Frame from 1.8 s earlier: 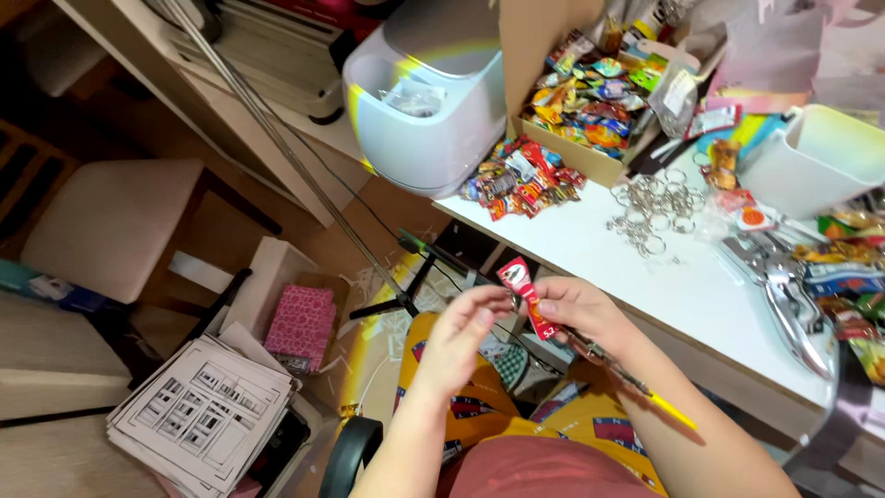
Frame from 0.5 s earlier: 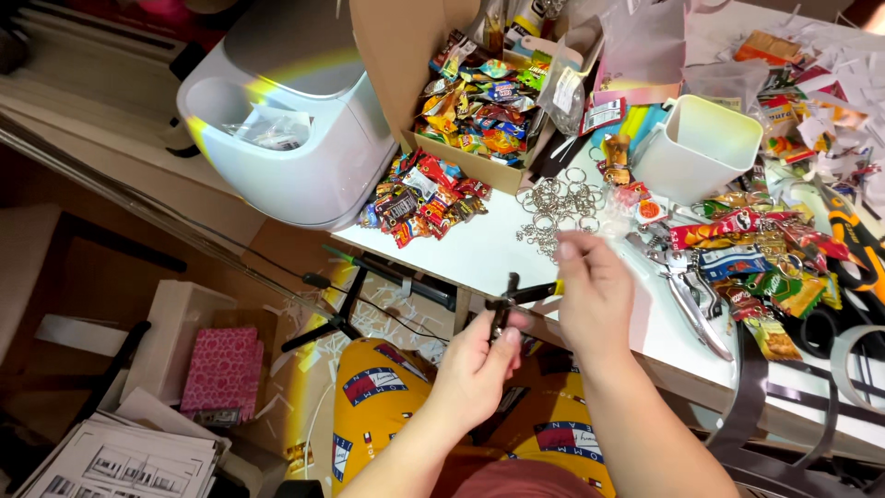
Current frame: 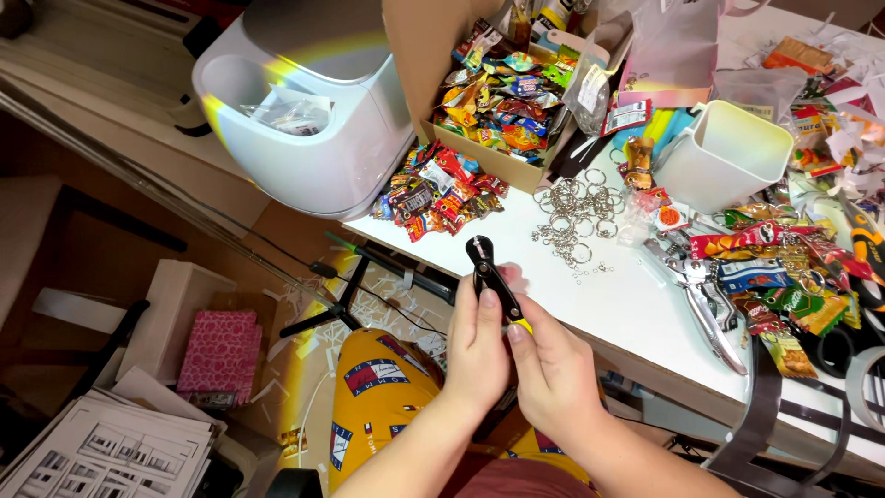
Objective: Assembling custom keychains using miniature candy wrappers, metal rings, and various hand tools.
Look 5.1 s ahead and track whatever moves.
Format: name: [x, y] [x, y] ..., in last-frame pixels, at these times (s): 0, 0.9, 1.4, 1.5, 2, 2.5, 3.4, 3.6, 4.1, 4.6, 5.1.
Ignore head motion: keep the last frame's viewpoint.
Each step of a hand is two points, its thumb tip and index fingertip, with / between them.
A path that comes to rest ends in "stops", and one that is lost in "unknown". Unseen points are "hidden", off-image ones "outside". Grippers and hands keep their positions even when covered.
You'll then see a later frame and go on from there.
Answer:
black pliers with yellow handles: [495, 284] [553, 319] [539, 244] [541, 247] [519, 241] [454, 292] [548, 214] [539, 226] [593, 222] [596, 230] [606, 241]
left hand: [488, 292]/[504, 276] [558, 362]/[539, 298] [530, 228]/[536, 192] [531, 233]/[547, 220] [497, 244]/[509, 238] [422, 281]/[469, 265] [514, 222]/[526, 217] [515, 223]/[513, 229] [572, 242]/[587, 208] [576, 243]/[541, 171] [521, 214]/[501, 177]
right hand: [516, 331]/[512, 290] [523, 417]/[521, 404] [521, 263]/[519, 247] [523, 268]/[518, 246] [505, 264]/[498, 263] [445, 306]/[451, 308] [557, 236]/[536, 258] [546, 248]/[533, 278] [567, 234]/[564, 235] [553, 269]/[569, 193] [588, 241]/[590, 217]

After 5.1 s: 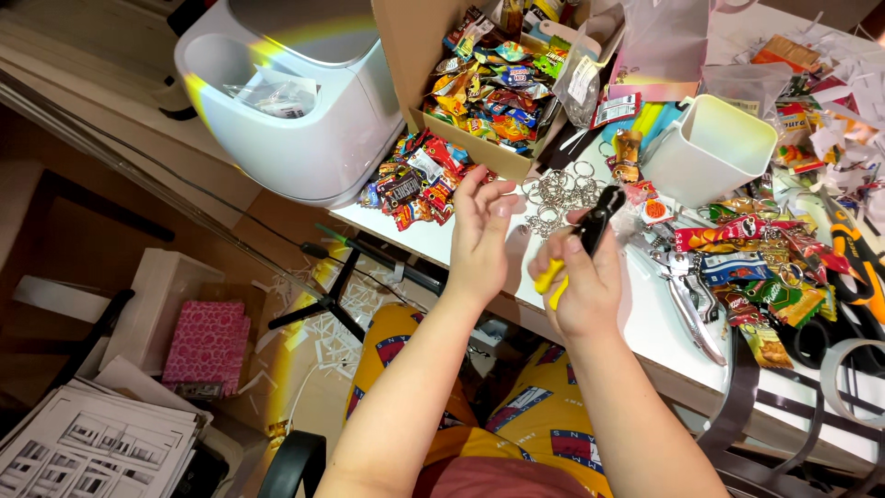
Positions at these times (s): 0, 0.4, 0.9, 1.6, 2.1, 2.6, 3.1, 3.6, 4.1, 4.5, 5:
black pliers with yellow handles: [586, 235] [560, 235] [529, 243] [538, 234] [596, 244] [609, 262] [627, 241] stops
metal key ring with chain: hidden hidden hidden hidden hidden hidden hidden hidden hidden [559, 197] [536, 209]
left hand: [502, 207]/[483, 170] [528, 216]/[539, 199] [523, 218]/[546, 215] [510, 207]/[536, 204] [550, 232]/[542, 208] [535, 260]/[513, 215] [524, 251]/[517, 227] [519, 241]/[518, 235] [508, 230]/[505, 238] [497, 230]/[494, 232] [518, 207]/[521, 195]
right hand: [568, 235]/[571, 211] [550, 238]/[537, 220] [531, 244]/[525, 240] [530, 243]/[521, 229] [594, 259]/[608, 209] [596, 264]/[627, 227] [553, 216]/[545, 201] [559, 219]/[560, 210] [548, 220]/[544, 211] [571, 191]/[567, 185] [560, 209]/[561, 199]

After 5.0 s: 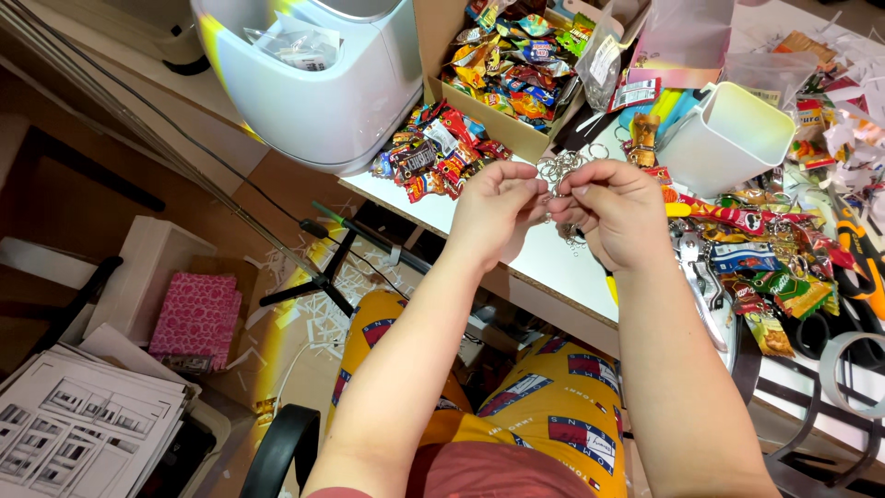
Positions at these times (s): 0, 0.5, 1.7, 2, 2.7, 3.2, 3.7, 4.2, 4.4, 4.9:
metal key ring with chain: [550, 188] [546, 192] [530, 181] [557, 193] [543, 201] [544, 201] [541, 198] [536, 202] [539, 201] [545, 200]
right hand: [575, 189]/[578, 178] [544, 203]/[560, 184] [541, 189]/[544, 188] [582, 179]/[578, 178] [555, 193]/[552, 189] [552, 194]/[553, 194] [551, 187]/[546, 181] [543, 193]/[538, 188] [557, 184]/[549, 181] [560, 181]/[552, 181]

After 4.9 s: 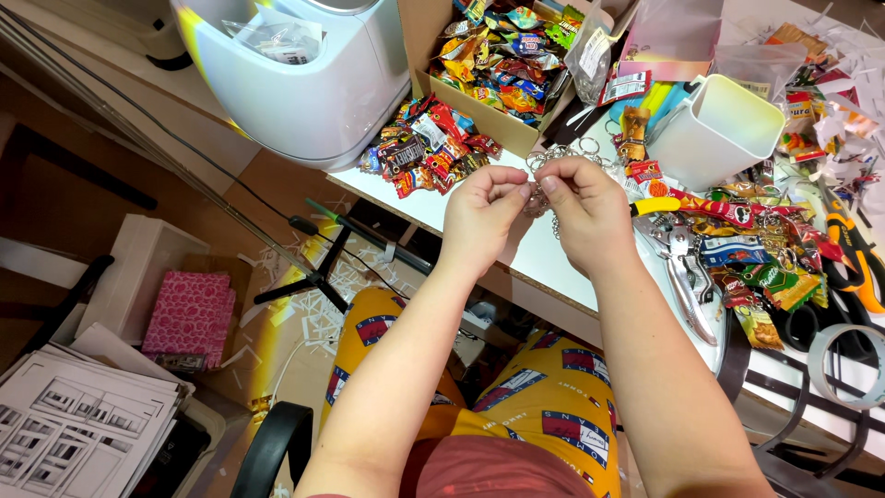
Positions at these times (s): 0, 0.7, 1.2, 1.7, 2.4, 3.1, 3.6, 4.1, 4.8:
left hand: [523, 189]/[524, 176] [518, 183]/[516, 173] [517, 181]/[513, 170] [516, 182]/[513, 170] [523, 186]/[523, 174] [518, 195]/[520, 188] [517, 184]/[508, 160] [508, 179]/[500, 161] [520, 195]/[508, 157]
right hand: [549, 176]/[542, 176] [528, 191]/[526, 177] [540, 183]/[536, 170] [536, 187]/[530, 185] [547, 187]/[547, 175] [541, 189]/[537, 181] [536, 192]/[538, 179] [532, 193]/[540, 176] [539, 189]/[551, 167]

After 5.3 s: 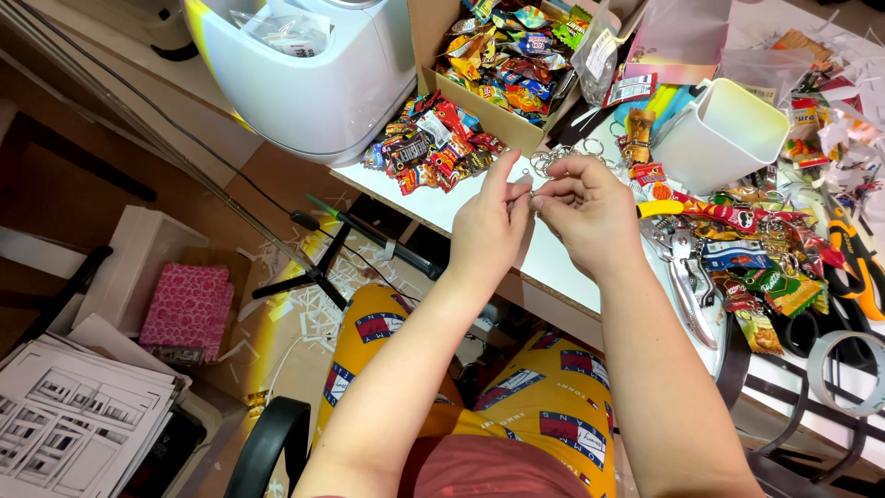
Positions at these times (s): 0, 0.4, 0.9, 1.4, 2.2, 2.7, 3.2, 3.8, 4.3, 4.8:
left hand: [524, 197]/[517, 151] [526, 198]/[523, 155] [526, 200]/[529, 158] [521, 200]/[508, 149] [533, 194]/[543, 197] [533, 196]/[537, 187] [528, 196]/[531, 190] stops
right hand: [538, 201]/[549, 172] [538, 202]/[548, 174] [544, 199]/[551, 176] [537, 200]/[538, 189] [544, 196]/[542, 191] [545, 191]/[541, 191] [534, 192]/[532, 196] [530, 189]/[526, 188] [534, 191]/[527, 188] [522, 184]/[520, 182]

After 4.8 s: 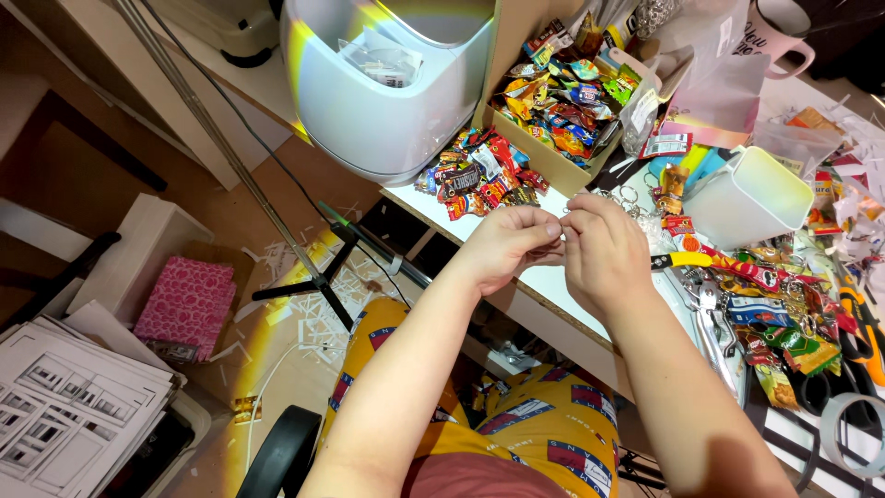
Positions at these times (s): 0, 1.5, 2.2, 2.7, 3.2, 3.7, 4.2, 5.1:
mini blue and brown candy wrapper: hidden hidden hidden hidden hidden hidden [588, 154] [555, 209]
left hand: [562, 232]/[566, 228] [558, 228]/[560, 227] [557, 227]/[558, 230] [535, 189]/[537, 191] [547, 197]/[545, 197] stops
right hand: [571, 223]/[567, 220] [574, 169]/[571, 148] [565, 178]/[576, 140] [571, 178]/[586, 144] [566, 112]/[556, 99] [542, 72]/[537, 59] [607, 156]/[622, 157] [538, 233]/[555, 173]

